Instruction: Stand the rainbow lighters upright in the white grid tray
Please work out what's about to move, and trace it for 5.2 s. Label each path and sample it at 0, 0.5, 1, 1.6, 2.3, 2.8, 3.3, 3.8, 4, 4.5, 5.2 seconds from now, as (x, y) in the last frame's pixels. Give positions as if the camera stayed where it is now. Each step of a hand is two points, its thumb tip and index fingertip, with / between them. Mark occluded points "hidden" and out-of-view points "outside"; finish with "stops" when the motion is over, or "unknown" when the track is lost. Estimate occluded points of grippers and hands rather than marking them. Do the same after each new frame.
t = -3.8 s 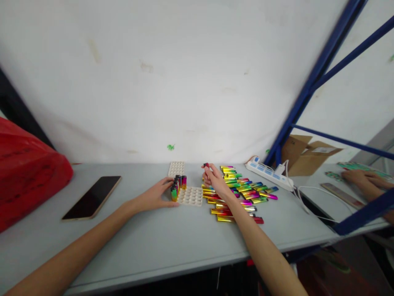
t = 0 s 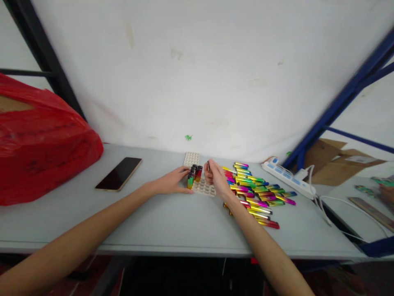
silver-gold lighter: (208, 168) (208, 172) (201, 180) (198, 177) (198, 179) (198, 179) (198, 179) (198, 179) (198, 179) (198, 179) hidden
blue-gold lighter: hidden hidden hidden hidden (247, 174) (247, 168) (227, 167) (220, 172) (215, 172) (202, 179) (198, 180)
right hand: (209, 158)/(207, 171) (207, 161)/(205, 177) (198, 174)/(202, 178) (195, 177)/(206, 183) (244, 175)/(244, 172) (243, 167)/(244, 168) (227, 158)/(225, 162) (217, 162)/(218, 177) (214, 161)/(211, 175) (199, 176)/(204, 179) (235, 160)/(234, 162)

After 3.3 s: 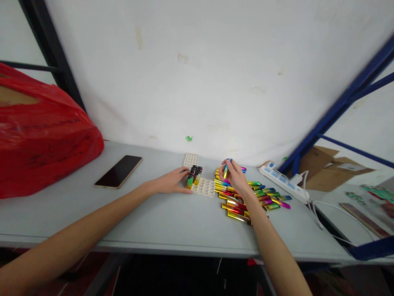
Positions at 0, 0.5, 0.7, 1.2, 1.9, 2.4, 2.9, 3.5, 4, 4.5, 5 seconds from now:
blue-gold lighter: (226, 169) (218, 174) (214, 174) (201, 180) (197, 181) stops
green-gold lighter: hidden hidden hidden hidden hidden hidden (263, 188) (260, 175) (226, 159) (223, 166) (219, 172)
right hand: (227, 161)/(224, 165) (216, 164)/(217, 179) (214, 163)/(210, 177) (199, 177)/(203, 181) (233, 164)/(232, 165) (239, 170)/(236, 170) (262, 188)/(256, 182) (260, 169)/(259, 171) (227, 147)/(227, 163) unknown

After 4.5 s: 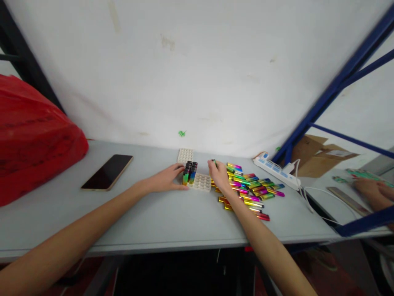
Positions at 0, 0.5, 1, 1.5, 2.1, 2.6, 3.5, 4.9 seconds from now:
green-gold lighter: (217, 159) (214, 166) (199, 179) (191, 178) stops
green-gold lighter: hidden hidden hidden hidden (227, 165) (213, 164) (215, 167) (200, 172)

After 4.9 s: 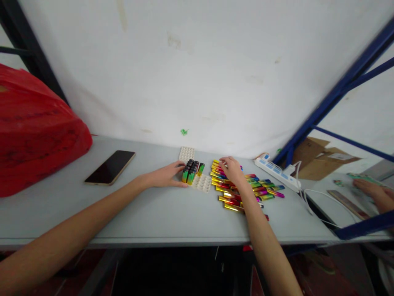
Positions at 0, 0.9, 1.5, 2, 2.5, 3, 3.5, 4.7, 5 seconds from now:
red-gold lighter: (219, 164) (219, 164) (216, 165) (214, 164) (212, 164) (217, 164) (206, 174) (199, 172) (199, 172)
right hand: (220, 162)/(218, 162) (220, 163)/(219, 164) (217, 154)/(212, 162) unknown

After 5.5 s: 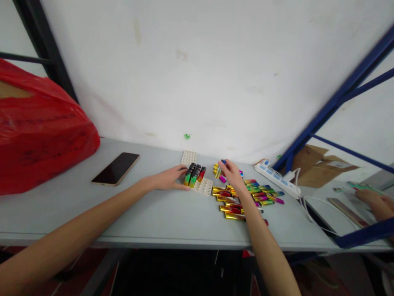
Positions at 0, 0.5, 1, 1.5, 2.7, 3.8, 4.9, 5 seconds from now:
blue-gold lighter: (220, 168) (216, 168) (217, 168) (207, 179) (200, 178) stops
silver-gold lighter: hidden hidden hidden hidden (223, 181) (215, 168) (215, 172) (215, 171)
right hand: (218, 162)/(221, 169) (210, 164)/(214, 173) (211, 163)/(214, 174) (203, 171)/(207, 179) (216, 180)/(220, 185) (213, 167)/(215, 175) (210, 169)/(215, 179) (210, 169)/(215, 179)

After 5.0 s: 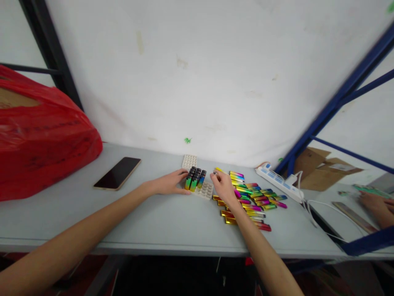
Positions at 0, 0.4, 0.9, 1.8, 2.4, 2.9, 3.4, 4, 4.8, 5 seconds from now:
silver-gold lighter: (216, 175) (211, 176) (202, 185) stops
magenta-gold lighter: hidden hidden hidden (237, 173) (237, 173) (237, 171) (232, 160) (221, 167) (216, 170) (210, 180)
right hand: (211, 173)/(216, 183) (207, 174)/(210, 182) (200, 182)/(206, 188) (221, 221)/(220, 197) (227, 202)/(225, 187) (236, 172)/(234, 170) (229, 159)/(227, 158) (217, 161)/(215, 170) (217, 164)/(210, 172) (212, 170)/(210, 172)

